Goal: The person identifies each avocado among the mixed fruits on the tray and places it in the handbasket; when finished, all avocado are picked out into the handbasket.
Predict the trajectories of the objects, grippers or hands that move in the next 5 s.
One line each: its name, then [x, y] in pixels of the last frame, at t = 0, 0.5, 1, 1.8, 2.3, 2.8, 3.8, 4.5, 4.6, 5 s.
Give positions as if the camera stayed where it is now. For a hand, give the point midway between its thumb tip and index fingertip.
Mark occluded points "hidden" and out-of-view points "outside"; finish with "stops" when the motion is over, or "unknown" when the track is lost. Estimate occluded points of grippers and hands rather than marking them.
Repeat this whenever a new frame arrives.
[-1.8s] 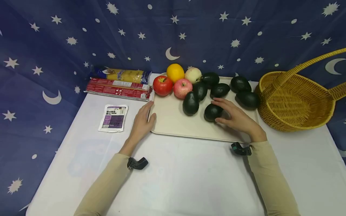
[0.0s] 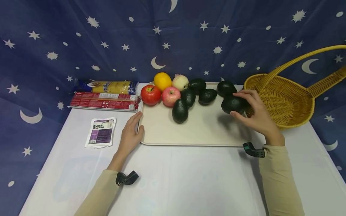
dark green oval avocado: [235, 105] [250, 103] [262, 104] [269, 107] [268, 109] [267, 111] hidden [264, 115] stops
right hand: [232, 105] [247, 103] [261, 102] [271, 101] [267, 104] [264, 107] [250, 97] [201, 105] [196, 104] [183, 108]

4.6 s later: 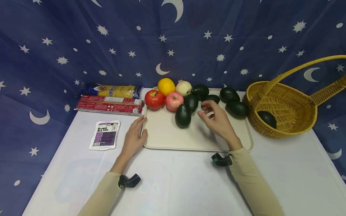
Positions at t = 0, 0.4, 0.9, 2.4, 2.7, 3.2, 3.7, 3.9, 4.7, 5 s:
dark green pear-shaped avocado: [183, 116] [183, 116] [183, 116] [213, 103] [220, 101] [235, 98] [246, 96] [249, 95] [263, 93] [272, 93]
right hand: [199, 109] [186, 113] [182, 114] [213, 101] [221, 101] [238, 98] [248, 96] [251, 95] [268, 94] [276, 94]

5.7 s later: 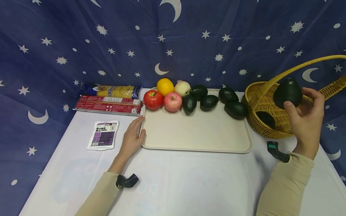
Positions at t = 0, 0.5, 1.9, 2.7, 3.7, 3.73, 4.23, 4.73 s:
dark green pear-shaped avocado: [288, 94] [279, 97] [262, 108] stops
right hand: [293, 96] [284, 97] [261, 105] [271, 96] [273, 86] [271, 86] [239, 96] [226, 103]

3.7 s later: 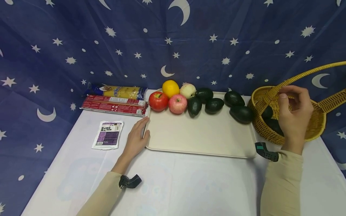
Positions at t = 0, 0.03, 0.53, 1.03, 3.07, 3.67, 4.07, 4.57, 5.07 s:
dark green elongated avocado: [242, 114] [242, 114] [242, 114] [240, 113] [234, 124] [237, 121] [240, 119] [249, 112] [260, 107]
right hand: [282, 91] [279, 91] [246, 100] [232, 107] [225, 120] [231, 115] [238, 114] [253, 108] [269, 103]

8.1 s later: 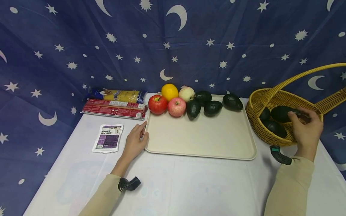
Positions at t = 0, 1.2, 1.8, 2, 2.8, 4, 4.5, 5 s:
dark green elongated avocado: [285, 114] [282, 117] [282, 118] stops
right hand: [294, 110] [287, 113] [285, 115] [287, 116] [289, 117] [286, 103] [289, 94] [272, 95]

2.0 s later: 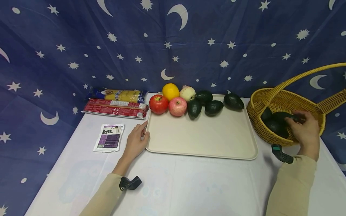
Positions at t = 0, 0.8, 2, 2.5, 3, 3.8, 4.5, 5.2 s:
right hand: [289, 116] [290, 116] [287, 103] [290, 94] [273, 94] [235, 101] [226, 97] [225, 97]

